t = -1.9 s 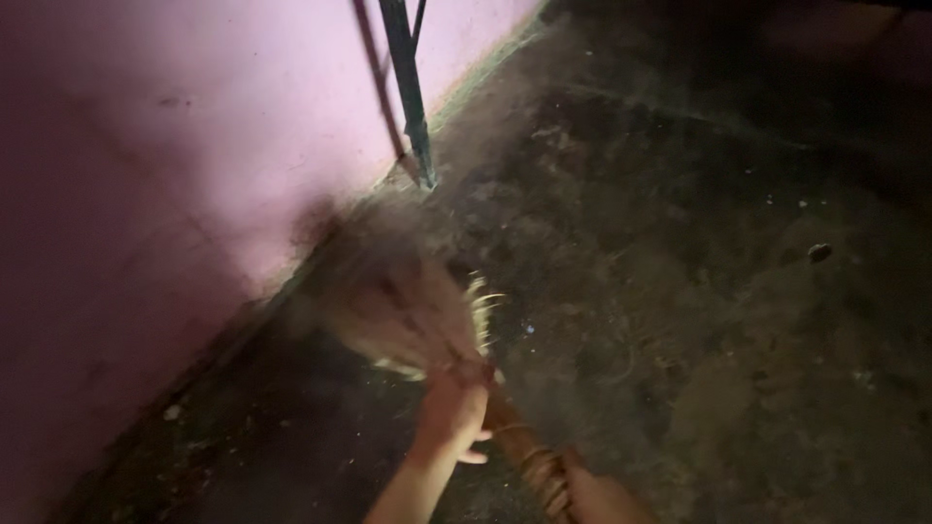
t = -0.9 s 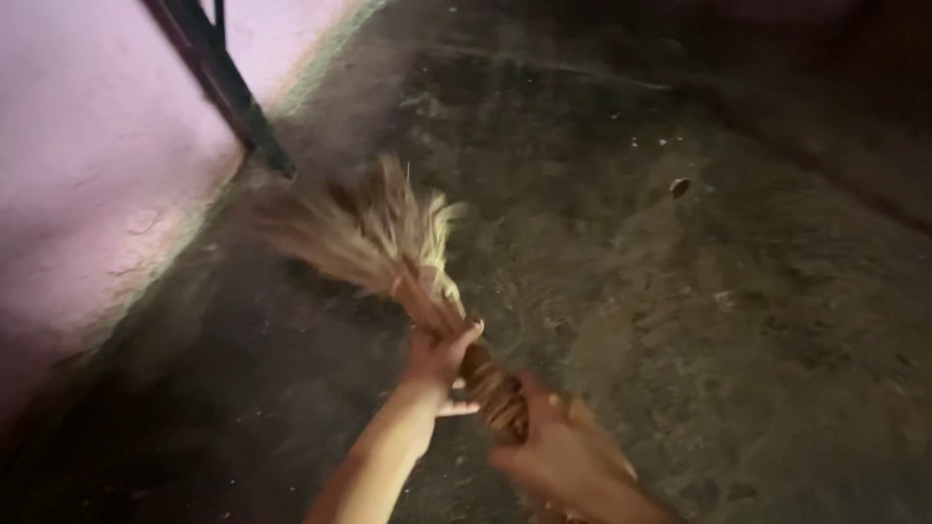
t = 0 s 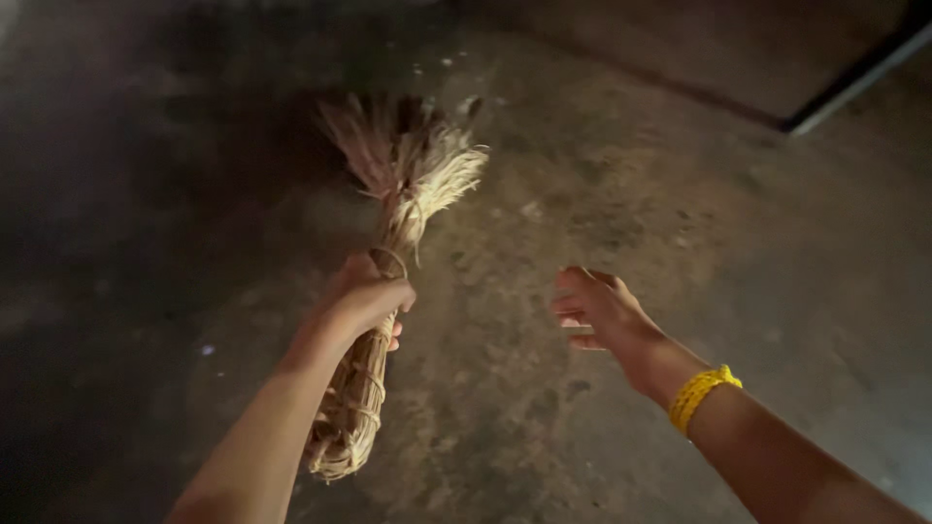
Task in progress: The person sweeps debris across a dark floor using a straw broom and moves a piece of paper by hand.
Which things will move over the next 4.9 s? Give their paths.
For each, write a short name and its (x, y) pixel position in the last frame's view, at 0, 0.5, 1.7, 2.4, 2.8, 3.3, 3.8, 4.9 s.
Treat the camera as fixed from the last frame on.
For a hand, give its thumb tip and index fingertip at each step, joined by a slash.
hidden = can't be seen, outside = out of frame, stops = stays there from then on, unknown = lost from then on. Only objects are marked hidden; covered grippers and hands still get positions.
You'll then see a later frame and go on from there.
straw hand broom: (393, 250) (507, 273) (649, 268) (753, 329) (768, 272) (590, 248) (289, 327) outside
left hand: (409, 297)/(393, 282) (471, 334)/(465, 265) (634, 287)/(593, 304) (604, 270)/(574, 299) (632, 277)/(598, 298) (442, 285)/(440, 302) (223, 374)/(246, 379) outside
right hand: (565, 270)/(564, 280) (645, 272)/(616, 288) (655, 271)/(657, 281) (740, 343)/(741, 360) (765, 285)/(757, 314) (580, 273)/(582, 265) (314, 357)/(316, 319) outside

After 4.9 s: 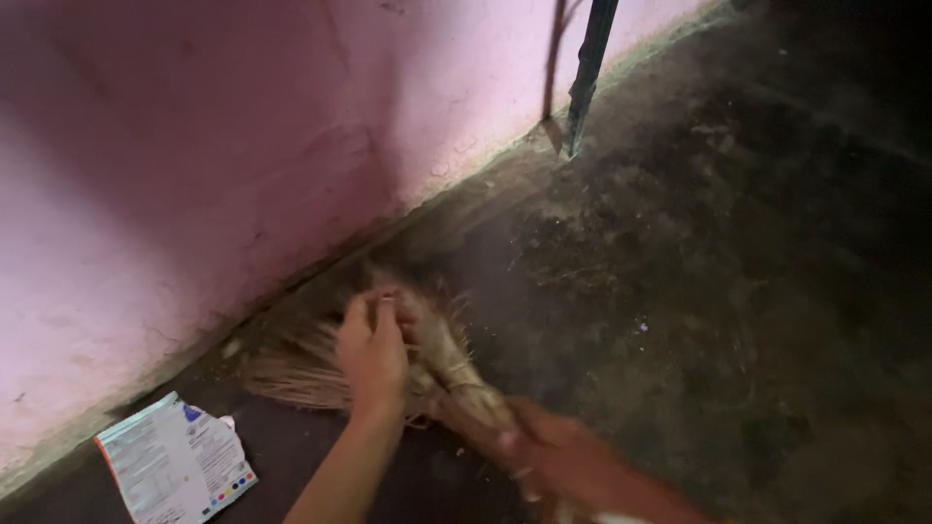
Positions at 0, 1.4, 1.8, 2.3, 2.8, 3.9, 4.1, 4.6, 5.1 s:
straw hand broom: (454, 396) (495, 460) (539, 343) (468, 390) (498, 340) (518, 313) (448, 365) (433, 385) (462, 358)
left hand: (384, 295)/(397, 294) (352, 296)/(359, 295) (345, 305)/(347, 300) (336, 324)/(338, 318) (337, 327)/(338, 322) (301, 346)/(304, 340) (263, 355)/(267, 351) (305, 346)/(309, 335) (259, 370)/(262, 366)
right hand: (515, 421)/(531, 394) (555, 451)/(564, 461) (571, 368)/(571, 381) (482, 424)/(512, 403) (506, 377)/(531, 353) (491, 356)/(511, 337) (438, 390)/(463, 361) (444, 431)/(473, 391) (461, 402)/(480, 376)

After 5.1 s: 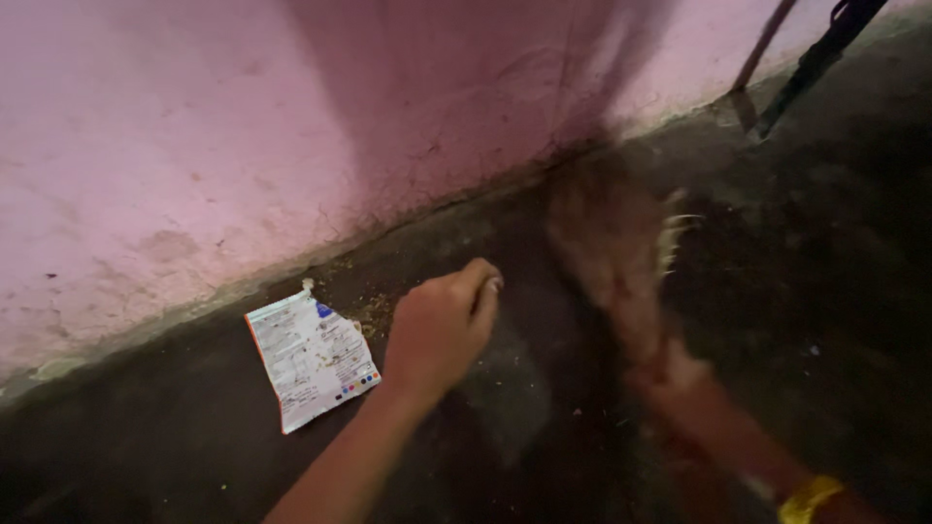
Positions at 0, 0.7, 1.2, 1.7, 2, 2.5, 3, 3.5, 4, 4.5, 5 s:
straw hand broom: (638, 327) (756, 316) (574, 403) (712, 314) (666, 340) (872, 337) (840, 292) (770, 236) (763, 230) (747, 241) (677, 255)
left hand: (496, 281)/(493, 277) (565, 256)/(557, 222) (539, 250)/(531, 223) (520, 274)/(510, 249) (562, 286)/(551, 260) (683, 298)/(677, 274) (644, 329)/(640, 294) (606, 367)/(587, 268) (606, 378)/(594, 282) (633, 427)/(610, 323) outside
right hand: (632, 372)/(648, 351) (712, 352)/(739, 315) (628, 444)/(636, 395) (690, 330)/(698, 308) (676, 401)/(681, 356) (862, 394)/(876, 375) (872, 402)/(902, 368) (779, 305)/(816, 262) (770, 313)/(804, 286) (744, 324)/(783, 293) (679, 323)/(706, 282)

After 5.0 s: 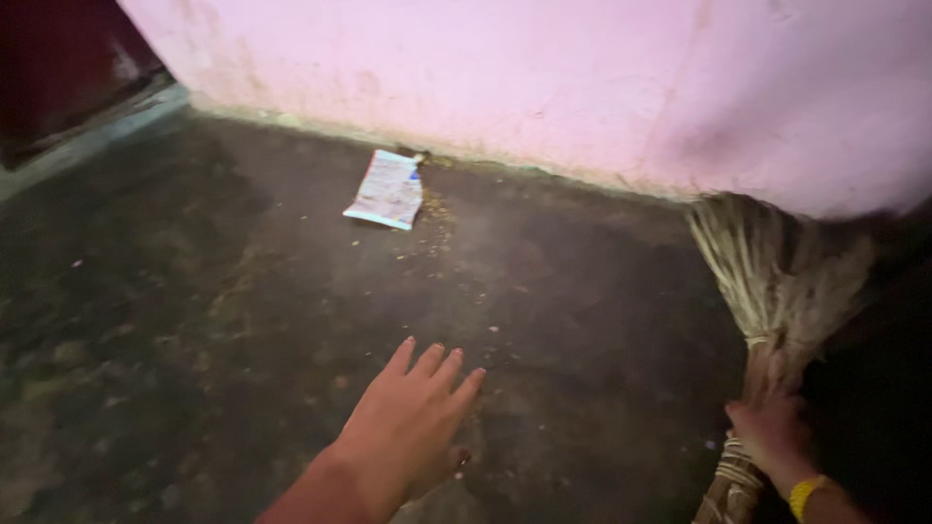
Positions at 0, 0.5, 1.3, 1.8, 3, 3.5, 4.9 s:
straw hand broom: (775, 352) (601, 346) (498, 499) (323, 378) (339, 498) (317, 519) outside
left hand: (466, 457)/(485, 367) (436, 478)/(418, 412) outside (295, 479)/(273, 492) outside outside outside
right hand: (733, 405)/(787, 398) (578, 389)/(592, 374) (520, 476)/(517, 507) (497, 400)/(497, 394) (577, 344)/(583, 319) (511, 359)/(514, 338) (321, 469)/(315, 433)

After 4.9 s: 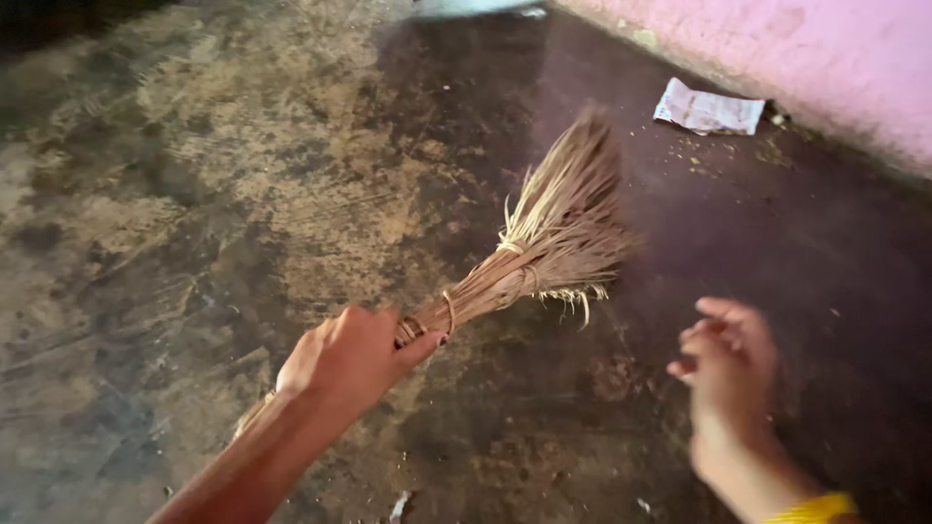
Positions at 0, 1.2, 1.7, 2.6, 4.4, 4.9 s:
straw hand broom: (498, 277) (619, 385) (675, 488) (526, 406) (552, 343) (493, 521)
left hand: (442, 340)/(388, 355) (536, 397)/(497, 377) (607, 504)/(559, 481) (385, 439)/(380, 434) (441, 461)/(427, 459) outside
right hand: (696, 343)/(705, 311) (744, 407)/(736, 359) (785, 399)/(780, 357) (800, 349)/(795, 312) (582, 391)/(564, 392) outside/(544, 509)

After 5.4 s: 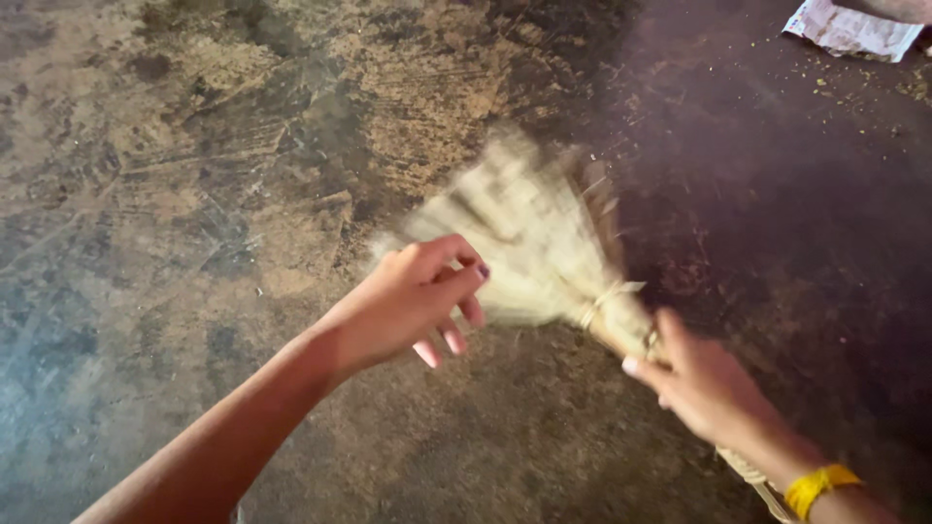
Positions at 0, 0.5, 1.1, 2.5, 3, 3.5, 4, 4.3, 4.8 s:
straw hand broom: (609, 309) (708, 456) (659, 280) (785, 294) (755, 280) (754, 328) (815, 314) (760, 299) (822, 283)
left hand: (482, 272)/(482, 286) (434, 243)/(442, 232) (412, 190)/(432, 183) (567, 183)/(564, 154) (608, 244)/(601, 218) (712, 382)/(668, 323) (674, 402)/(718, 321) (615, 340)/(664, 292) (661, 343)/(706, 282)
right hand: (633, 374)/(656, 340) (791, 499)/(787, 437) (692, 326)/(717, 312) (790, 340)/(818, 324) (758, 325)/(788, 336) (768, 375)/(777, 368) (836, 326)/(783, 332) (864, 363)/(795, 371) outside

